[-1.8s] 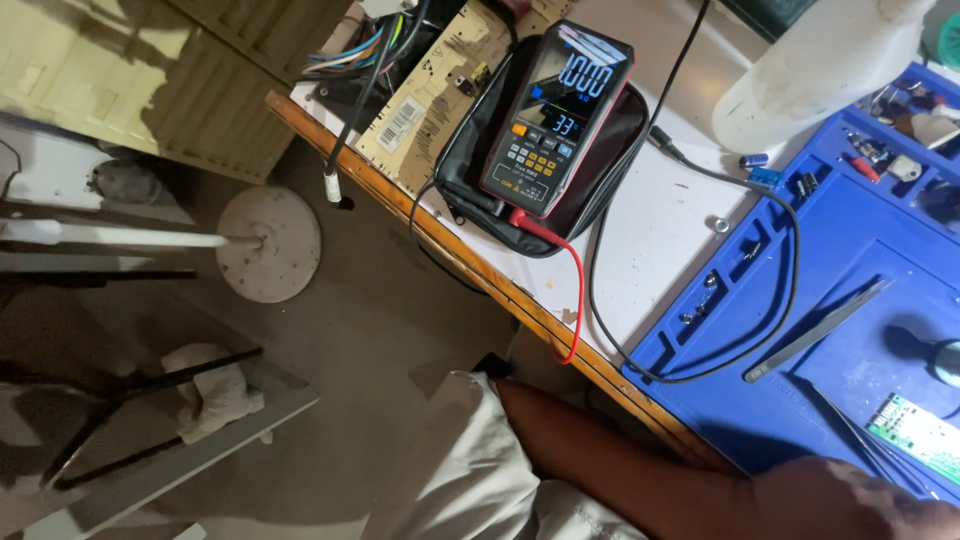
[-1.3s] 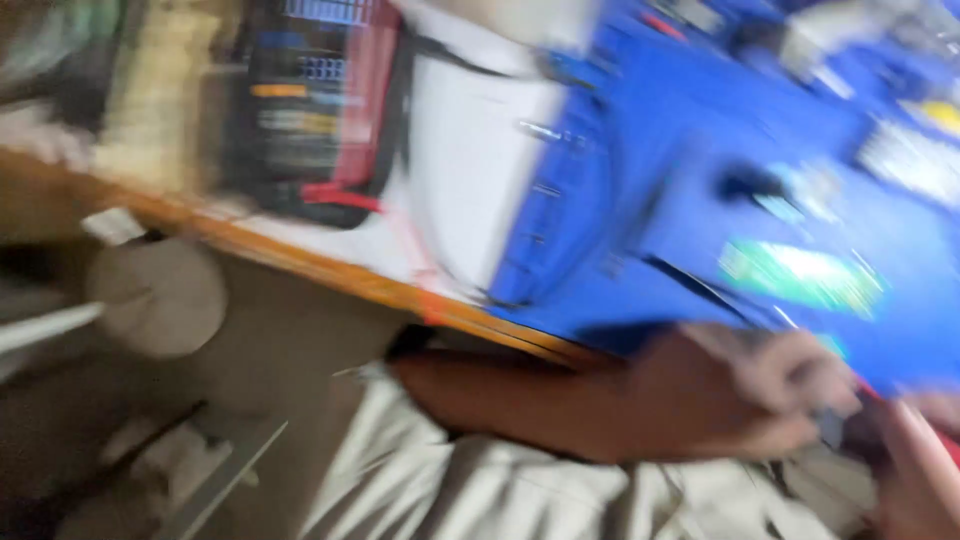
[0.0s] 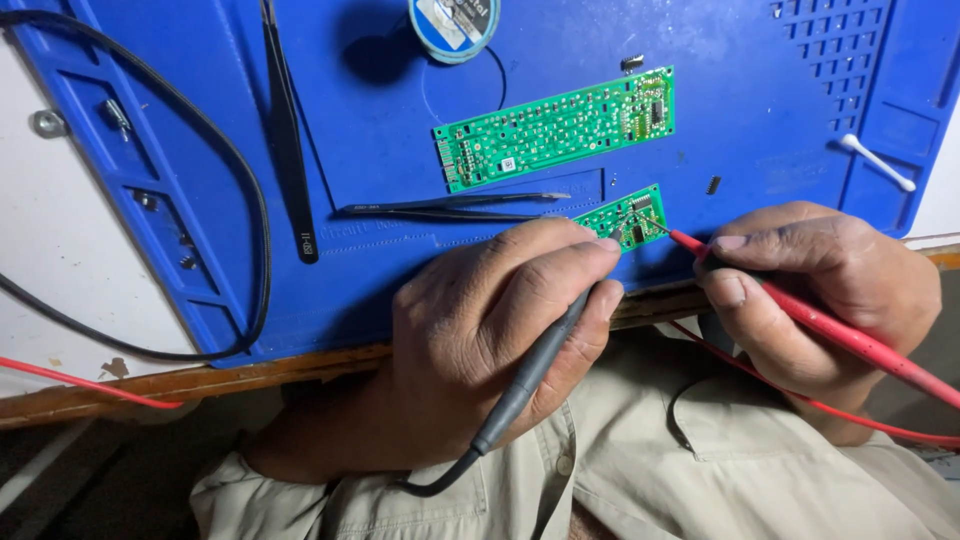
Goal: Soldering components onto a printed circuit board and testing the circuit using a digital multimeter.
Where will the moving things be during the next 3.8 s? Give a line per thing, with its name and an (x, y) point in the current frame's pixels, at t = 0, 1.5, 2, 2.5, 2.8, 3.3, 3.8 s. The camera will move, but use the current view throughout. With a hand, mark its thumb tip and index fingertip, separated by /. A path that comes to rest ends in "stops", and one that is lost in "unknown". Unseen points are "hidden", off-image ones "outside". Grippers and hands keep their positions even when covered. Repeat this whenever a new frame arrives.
red multimeter probe: (818, 322) hidden hidden (750, 190) (828, 315) (813, 321) (760, 349)
black multimeter probe: (537, 364) (597, 321) (611, 304) (624, 287) (450, 405) (433, 410) (478, 339)
left hand: (609, 284)/(606, 250) (639, 288)/(631, 260) (633, 330)/(644, 206) (622, 297)/(622, 233) (537, 359)/(534, 303) (515, 368)/(512, 302) (570, 317)/(563, 245)

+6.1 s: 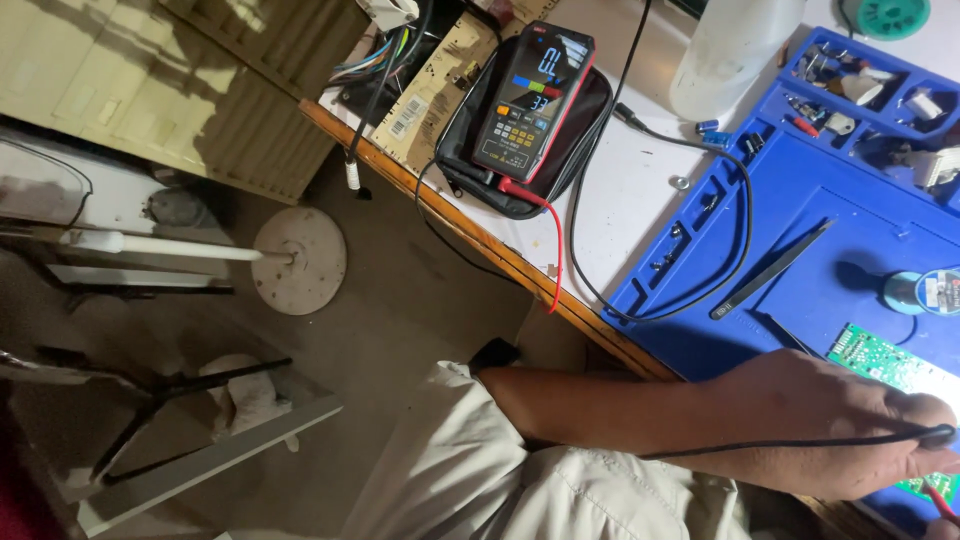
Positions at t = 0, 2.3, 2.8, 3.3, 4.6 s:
black multimeter probe: (936, 436) hidden hidden outside outside
left hand: (933, 469)/(934, 443) (923, 423)/(910, 402) (915, 405)/(907, 409) outside outside

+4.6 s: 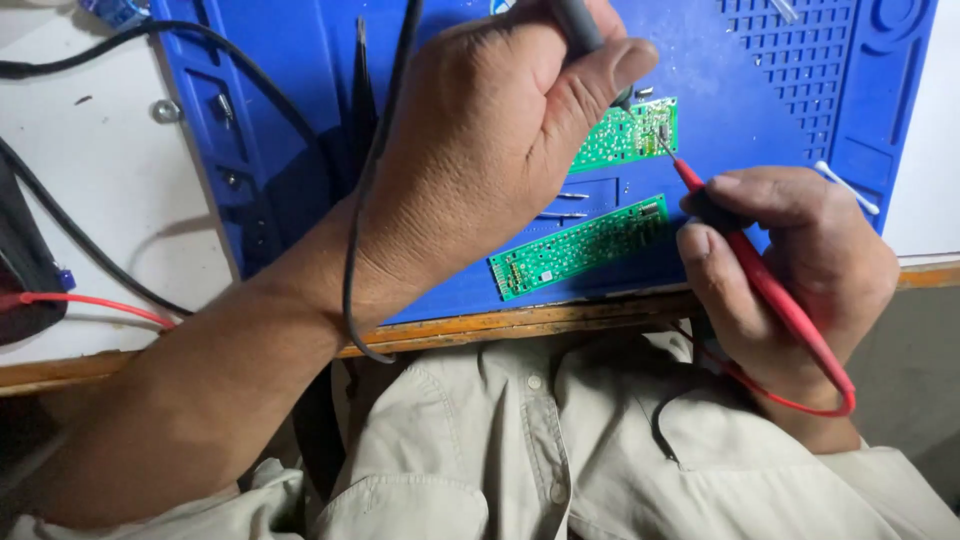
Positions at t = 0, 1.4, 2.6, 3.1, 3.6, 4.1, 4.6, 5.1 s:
red multimeter probe: (765, 280) (738, 253) hidden hidden (699, 130) (743, 269) (742, 269) (733, 270)
black multimeter probe: (582, 30) (607, 4) hidden hidden hidden (595, 49) (554, 33) (519, 15)
left hand: (637, 50)/(585, 81) (661, 59)/(599, 60) (601, 36)/(587, 41) (606, 35)/(595, 33) (602, 82)/(614, 88) (661, 95)/(603, 92) (638, 86)/(594, 85) (601, 66)/(570, 66)
right hand: (696, 224)/(728, 191) (679, 203)/(694, 183) unknown

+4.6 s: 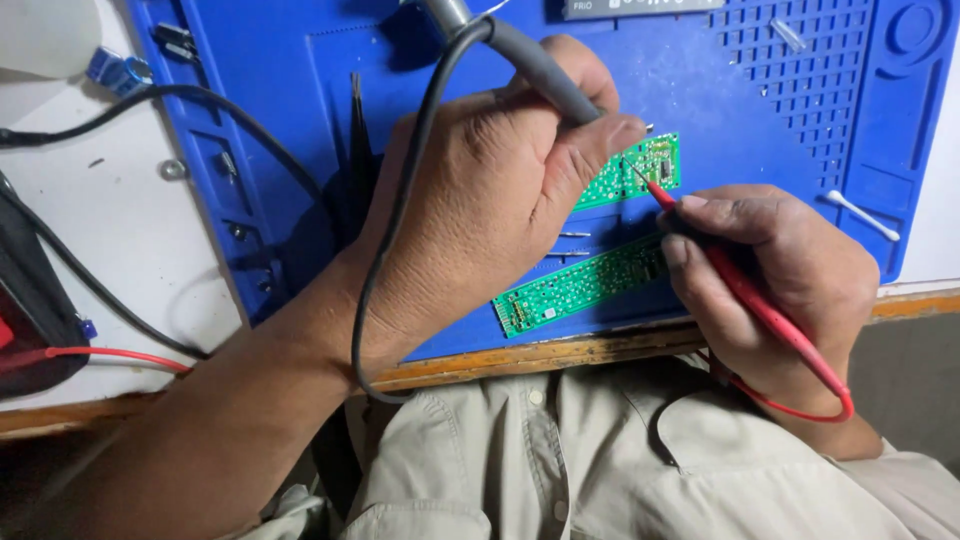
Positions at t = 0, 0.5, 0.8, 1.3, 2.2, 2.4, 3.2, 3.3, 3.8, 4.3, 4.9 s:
red multimeter probe: (747, 293) (738, 294) (730, 297) (726, 291) (724, 295) (727, 294) (740, 265) (742, 262) (749, 246) (738, 298) (718, 300)
black multimeter probe: (547, 78) (514, 61) (516, 59) (527, 58) (526, 62) (528, 56) (552, 18) (555, 13) outside (519, 49) (500, 53)
left hand: (631, 127)/(590, 124) (595, 108)/(566, 105) (593, 107)/(566, 97) (592, 103)/(568, 94) (594, 101)/(568, 96) (596, 101)/(570, 95) (578, 115)/(552, 107) (573, 113)/(565, 106) (602, 84)/(599, 130) (592, 104)/(564, 90) (570, 94)/(549, 97)
right hand: (678, 240)/(689, 219) (676, 248)/(689, 221) (666, 248)/(681, 221) (660, 245)/(675, 222) (653, 244)/(667, 224) (655, 245)/(667, 219) unknown

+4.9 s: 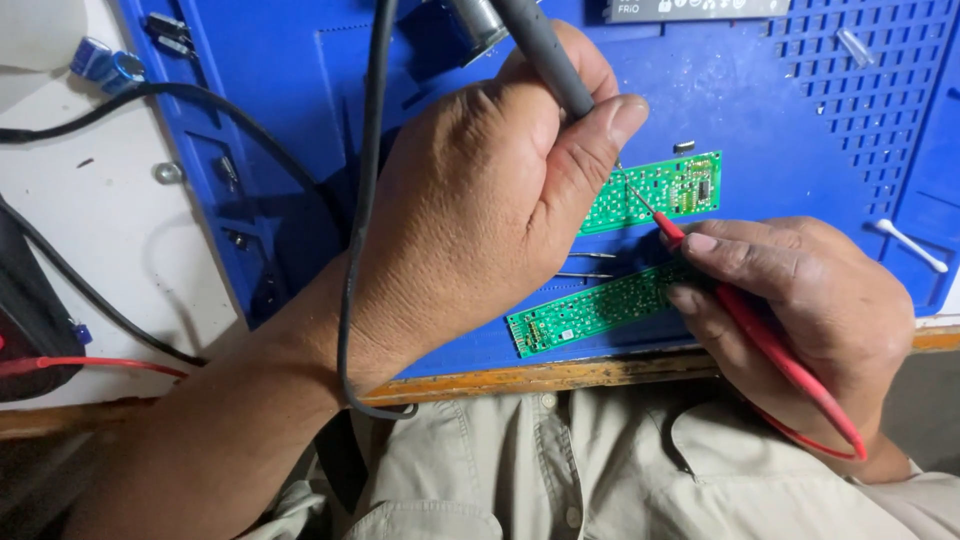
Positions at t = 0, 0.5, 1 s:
black multimeter probe: (549, 60) (560, 64) (569, 65)

